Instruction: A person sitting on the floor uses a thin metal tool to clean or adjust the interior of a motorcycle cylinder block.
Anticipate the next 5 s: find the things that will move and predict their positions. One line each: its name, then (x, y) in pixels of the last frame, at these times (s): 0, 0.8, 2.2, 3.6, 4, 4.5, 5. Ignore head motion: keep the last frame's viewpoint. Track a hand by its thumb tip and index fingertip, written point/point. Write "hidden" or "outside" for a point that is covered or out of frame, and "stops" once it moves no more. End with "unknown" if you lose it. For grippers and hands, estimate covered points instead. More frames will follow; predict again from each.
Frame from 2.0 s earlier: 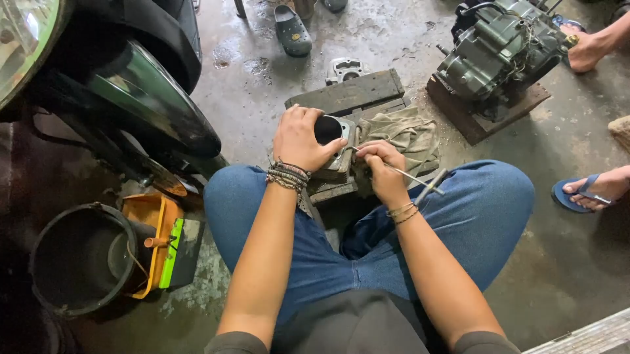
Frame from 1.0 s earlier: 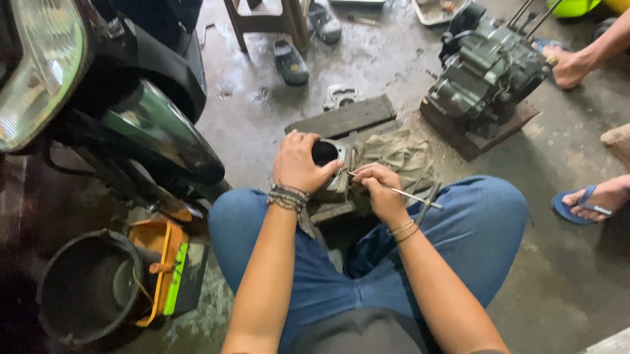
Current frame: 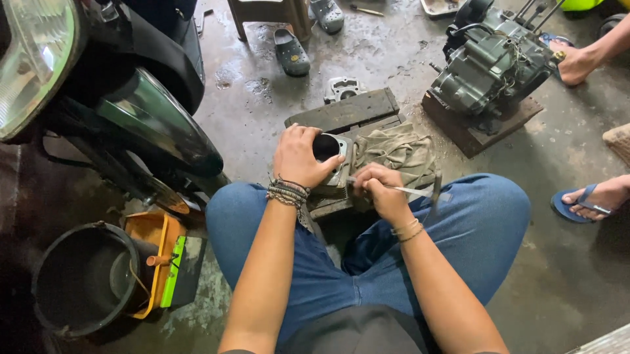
right hand: (363, 184)/(355, 190) (366, 178)/(355, 177) (362, 177)/(352, 175) (373, 178)/(362, 176) (364, 180)/(353, 179) (363, 178)/(352, 176) (359, 178)/(349, 174)

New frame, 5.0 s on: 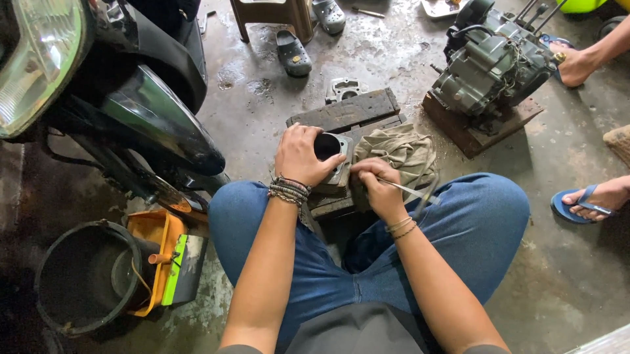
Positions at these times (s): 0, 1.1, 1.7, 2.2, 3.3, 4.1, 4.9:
metal T-handle wrench: (399, 187) (380, 209) (379, 212) (376, 211) (409, 179) stops
right hand: (361, 174)/(351, 171) (359, 183)/(347, 178) (355, 183)/(343, 182) (352, 184)/(341, 181) (377, 172)/(366, 166) (377, 174)/(368, 172) (375, 176)/(366, 174)

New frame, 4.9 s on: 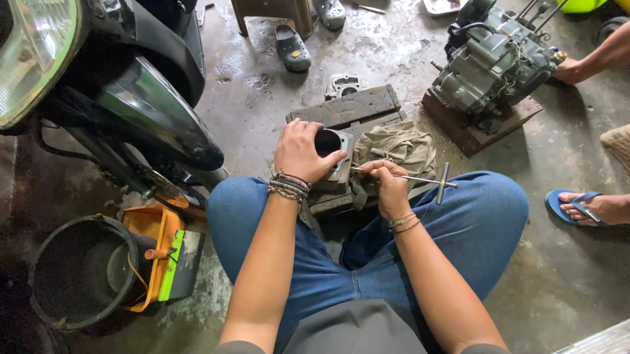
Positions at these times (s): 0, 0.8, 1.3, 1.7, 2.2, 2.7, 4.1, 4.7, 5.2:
metal T-handle wrench: (408, 178) (407, 178) (407, 180) (408, 182) (406, 181) (406, 183) (403, 185) (403, 184) (408, 192)
right hand: (374, 173)/(366, 171) (372, 178)/(363, 177) (369, 180)/(361, 181) (370, 180)/(360, 181) (367, 182)/(358, 184) (367, 178)/(357, 180) (363, 183)/(354, 185) (363, 182)/(353, 184) (371, 176)/(360, 177)

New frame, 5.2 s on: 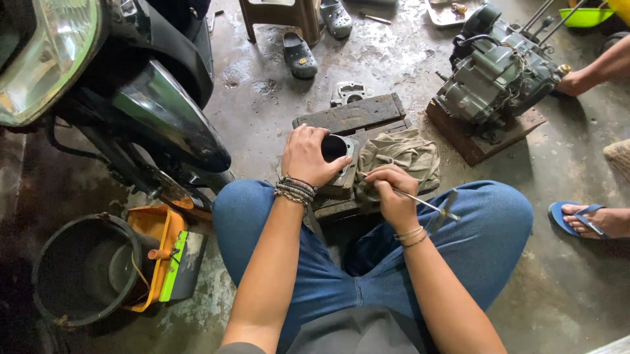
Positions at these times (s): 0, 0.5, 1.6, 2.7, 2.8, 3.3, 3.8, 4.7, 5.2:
metal T-handle wrench: (413, 199) (405, 199) (407, 192) (405, 191) (407, 194) (408, 195) (407, 195) (405, 194) (392, 209)
right hand: (376, 181)/(365, 183) (364, 188)/(354, 190) (369, 179)/(359, 178) (366, 187)/(356, 189) (370, 179)/(361, 178) (371, 182)/(361, 182) (370, 182)/(360, 182) (365, 180)/(355, 180) (365, 184)/(353, 182)

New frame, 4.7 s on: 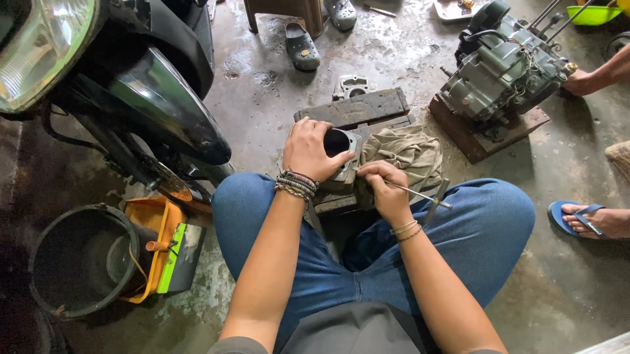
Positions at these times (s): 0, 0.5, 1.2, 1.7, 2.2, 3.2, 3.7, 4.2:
metal T-handle wrench: (408, 190) (394, 205) (382, 209) (380, 210) (381, 211) (384, 214) (386, 217) (381, 227)
right hand: (368, 175)/(358, 175) (367, 179)/(356, 177) (361, 178)/(351, 174) (362, 176)/(353, 174) (361, 181)/(351, 180) (362, 182)/(353, 181) (362, 186)/(351, 186) (356, 195)/(346, 195)

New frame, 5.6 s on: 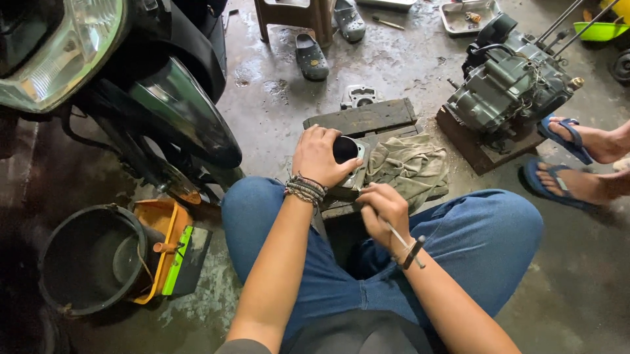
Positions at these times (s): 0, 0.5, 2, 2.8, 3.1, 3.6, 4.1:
metal T-handle wrench: (396, 234) (393, 231) (396, 234) (408, 202) (384, 200) (373, 189) (419, 189)
left hand: (358, 164)/(339, 136) (357, 165)/(338, 136) (358, 165)/(340, 137) (358, 171)/(342, 138) (359, 166)/(343, 138) (375, 161)/(374, 141) (413, 145)/(419, 137)
right hand: (367, 200)/(357, 201) (367, 200)/(358, 200) (366, 202)/(356, 203) (399, 175)/(391, 167) (382, 187)/(385, 177) (364, 171)/(368, 165) (400, 164)/(401, 164)

